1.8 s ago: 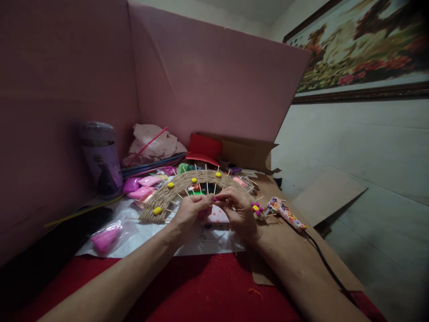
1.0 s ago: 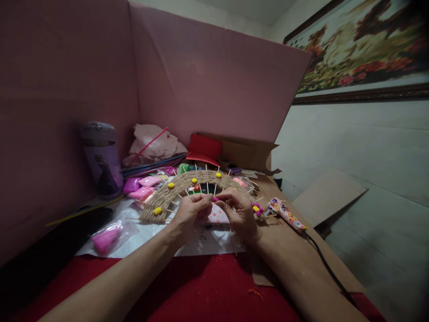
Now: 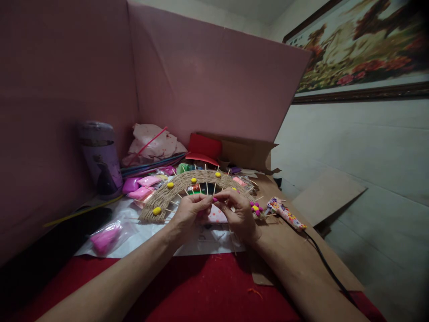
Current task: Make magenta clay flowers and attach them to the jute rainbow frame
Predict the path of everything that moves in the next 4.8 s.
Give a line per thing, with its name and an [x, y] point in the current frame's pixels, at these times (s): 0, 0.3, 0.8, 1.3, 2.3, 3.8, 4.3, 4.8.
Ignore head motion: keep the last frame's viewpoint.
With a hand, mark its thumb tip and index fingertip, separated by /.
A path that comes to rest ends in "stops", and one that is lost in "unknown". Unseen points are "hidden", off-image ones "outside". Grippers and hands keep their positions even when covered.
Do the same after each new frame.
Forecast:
small magenta clay petal: [214, 200] [214, 201] [215, 199] [215, 199] [214, 200] [241, 181] [239, 187] [239, 187]
left hand: [216, 196]/[213, 205] [216, 197]/[212, 204] [217, 197]/[213, 204] [216, 196]/[213, 204] [215, 195]/[212, 205] [232, 189]/[231, 188] [236, 193]/[234, 186] [233, 193]/[235, 189]
right hand: [216, 202]/[214, 200] [217, 201]/[214, 200] [217, 201]/[215, 198] [217, 202]/[216, 200] [216, 202]/[214, 201] [241, 181]/[241, 181] [239, 187]/[239, 187] [238, 187]/[238, 187]

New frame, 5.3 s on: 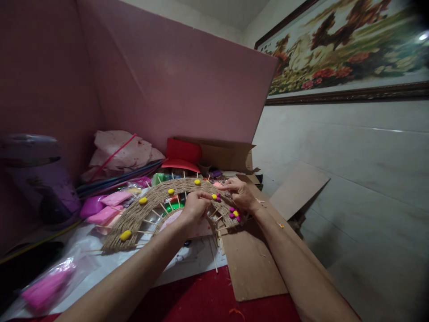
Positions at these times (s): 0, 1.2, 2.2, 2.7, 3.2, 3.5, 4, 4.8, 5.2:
left hand: [212, 203]/[213, 199] [211, 202]/[213, 199] [211, 203]/[213, 199] [211, 204]/[213, 199] [212, 202]/[213, 199] [212, 202]/[213, 199] [211, 203]/[213, 198] [178, 204]/[182, 203] [183, 208]/[187, 211]
right hand: [227, 190]/[218, 190] [222, 195]/[217, 198] [229, 194]/[221, 198] [227, 195]/[217, 196] [224, 196]/[215, 197] [227, 194]/[218, 196] [236, 187]/[225, 183] [183, 230]/[176, 216] [182, 228]/[181, 227]

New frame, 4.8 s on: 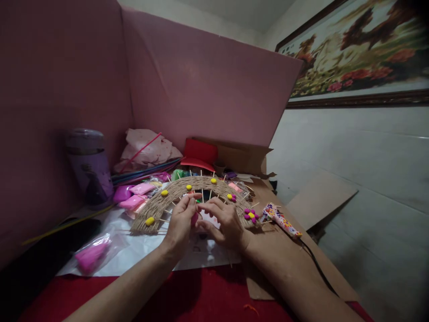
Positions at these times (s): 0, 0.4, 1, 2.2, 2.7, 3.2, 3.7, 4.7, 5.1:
left hand: [199, 197]/[201, 196] [204, 201]/[206, 205] [204, 204]/[202, 207] [206, 208]/[199, 209] [205, 206]/[203, 209] [206, 211]/[203, 208] [206, 212]/[204, 210] [206, 203]/[202, 214] [207, 204]/[202, 215]
right hand: [202, 221]/[197, 208] [201, 220]/[199, 218] [203, 216]/[202, 211] [205, 215]/[201, 212] [207, 213]/[202, 211] [206, 215]/[202, 213] [206, 217]/[202, 216] [209, 210]/[202, 206] [207, 211]/[201, 208]

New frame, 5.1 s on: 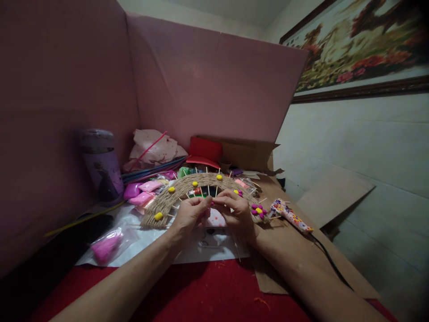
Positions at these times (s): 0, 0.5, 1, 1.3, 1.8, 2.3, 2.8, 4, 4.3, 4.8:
left hand: [213, 197]/[209, 209] [214, 198]/[209, 210] [211, 197]/[211, 202] [210, 199]/[210, 197] [212, 199]/[212, 202] [211, 200]/[212, 202] [211, 197]/[212, 204] [213, 203]/[215, 200] [212, 198]/[211, 207] [212, 199]/[210, 209]
right hand: [214, 205]/[208, 202] [214, 203]/[210, 200] [215, 202]/[209, 200] [213, 203]/[209, 203] [209, 208]/[207, 209] [212, 204]/[211, 207] [215, 197]/[213, 199] [216, 198]/[213, 196] [214, 201]/[211, 198] [214, 203]/[210, 199]

